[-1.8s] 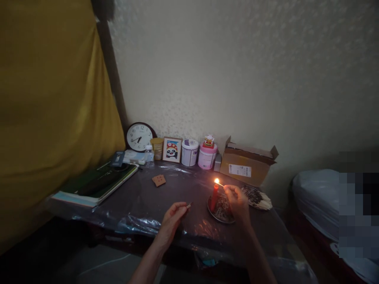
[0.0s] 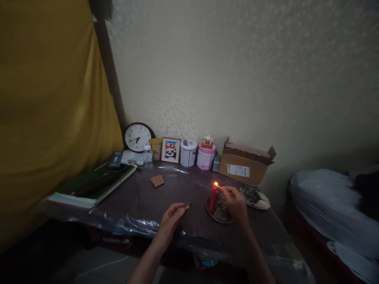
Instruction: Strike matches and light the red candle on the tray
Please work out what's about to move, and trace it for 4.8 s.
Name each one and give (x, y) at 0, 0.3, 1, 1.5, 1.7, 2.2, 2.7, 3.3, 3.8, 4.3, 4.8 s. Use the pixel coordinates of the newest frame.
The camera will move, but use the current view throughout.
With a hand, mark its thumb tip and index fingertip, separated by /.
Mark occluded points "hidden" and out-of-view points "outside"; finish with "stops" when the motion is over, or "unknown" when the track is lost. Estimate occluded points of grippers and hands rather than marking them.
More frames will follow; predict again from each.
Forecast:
brown cardboard matchbook: (187, 207) (187, 207) (183, 205) (177, 204) (177, 203) (179, 205) (184, 205) (185, 205) (186, 205) (193, 218) (192, 223)
wooden matchstick: (219, 187) (219, 186) (225, 185) (212, 212) (223, 210) (272, 200) (301, 201) (268, 207) (269, 200) hidden hidden
left hand: (183, 209)/(185, 206) (183, 209)/(185, 206) (181, 207)/(183, 204) (175, 206)/(176, 204) (175, 206)/(176, 204) (177, 207)/(178, 204) (182, 207)/(183, 205) (183, 207)/(184, 205) (184, 206)/(184, 204) (194, 222)/(193, 215) (192, 228)/(191, 217)
right hand: (225, 189)/(222, 190) (225, 189)/(222, 190) (227, 189)/(224, 192) (220, 211)/(221, 217) (234, 211)/(234, 215) (279, 206)/(276, 206) (296, 211)/(288, 211) (275, 207)/(272, 208) (273, 200)/(272, 202) (216, 230)/(212, 231) (195, 232)/(194, 223)

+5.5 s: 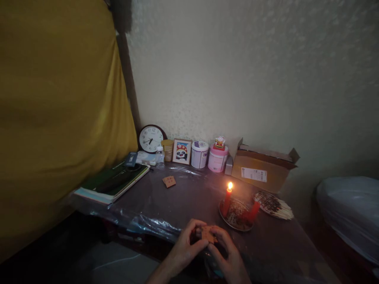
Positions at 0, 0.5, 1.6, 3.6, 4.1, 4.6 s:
brown cardboard matchbook: (208, 234) (208, 237) (210, 240) hidden hidden (202, 227)
left hand: (208, 242)/(207, 229) (209, 246)/(209, 231) (211, 249)/(212, 235) unknown
right hand: (209, 242)/(208, 232) (210, 247)/(209, 234) (213, 250)/(211, 237) (245, 199)/(243, 201) (264, 222)/(251, 212) (205, 237)/(205, 224)

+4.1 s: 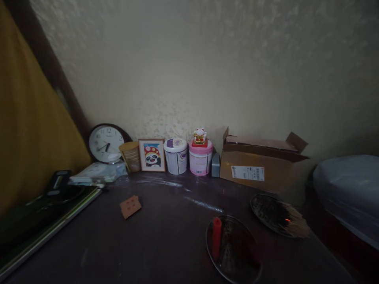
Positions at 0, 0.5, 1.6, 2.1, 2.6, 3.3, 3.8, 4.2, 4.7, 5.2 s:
right hand: (284, 273)/(259, 251) outside outside outside outside outside outside outside outside outside

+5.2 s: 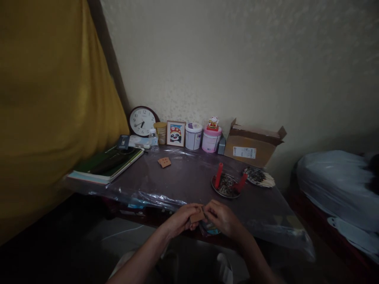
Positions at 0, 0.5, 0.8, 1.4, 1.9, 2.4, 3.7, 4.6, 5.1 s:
brown cardboard matchbook: (197, 215) (198, 213) (201, 213) (203, 213) (202, 211) (206, 213) (201, 198) stops
left hand: (201, 209)/(206, 208) (199, 208)/(204, 202) (200, 216)/(206, 202) (197, 222)/(206, 201) (201, 220)/(205, 198) (202, 223)/(207, 200) (199, 205)/(200, 188) (201, 207)/(201, 192) (202, 208)/(201, 193)
right hand: (207, 212)/(207, 217) (208, 209)/(208, 213) (211, 207)/(209, 210) (212, 205)/(209, 208) (218, 203)/(213, 203) (212, 202)/(212, 203) (206, 204)/(207, 192) stops

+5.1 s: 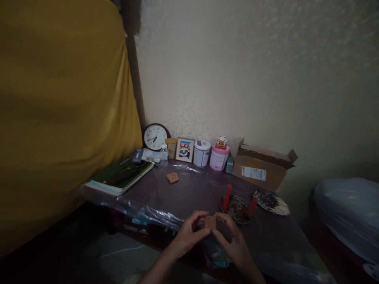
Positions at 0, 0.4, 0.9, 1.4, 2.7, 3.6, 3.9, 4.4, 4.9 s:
brown cardboard matchbook: (210, 222) (211, 222) (210, 221) (211, 228) (211, 255) (212, 257) (212, 258) (211, 257) (209, 250)
wooden matchstick: hidden hidden (221, 218) (222, 217) (218, 253) (218, 258) (218, 259) (217, 255) (232, 250)
left hand: (209, 232)/(209, 215) (210, 231)/(210, 214) (210, 226)/(209, 218) (209, 235)/(208, 225) (207, 265)/(207, 255) (206, 267)/(208, 257) (206, 268)/(208, 258) (206, 263)/(207, 255) (206, 256)/(208, 250)
right hand: (215, 228)/(216, 217) (216, 229)/(216, 217) (229, 218)/(224, 215) (228, 220)/(224, 215) (229, 268)/(223, 263) (228, 272)/(221, 264) (227, 273)/(221, 262) (228, 270)/(221, 263) (242, 268)/(233, 263)

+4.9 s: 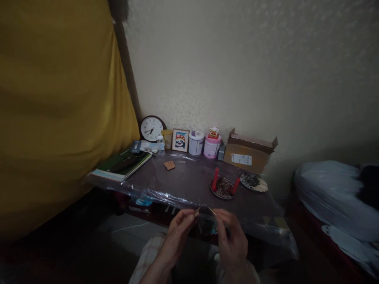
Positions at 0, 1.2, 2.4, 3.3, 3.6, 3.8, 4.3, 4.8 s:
brown cardboard matchbook: (196, 212) (197, 212) (198, 211) (198, 211) (193, 212) (191, 213) (187, 214) (186, 216)
wooden matchstick: (211, 211) (203, 212) (211, 207) (216, 204) (217, 203) (219, 202) (223, 199) (222, 198)
left hand: (193, 216)/(195, 213) (195, 217)/(196, 211) (195, 215)/(197, 211) (193, 215)/(195, 212) (187, 217)/(190, 213) (185, 217)/(187, 212) stops
right hand: (217, 220)/(212, 218) (210, 219)/(205, 215) (218, 212)/(215, 212) (222, 207)/(220, 207) (223, 205)/(222, 205) (225, 205)/(224, 205) (229, 203)/(227, 203) (229, 201)/(226, 201)

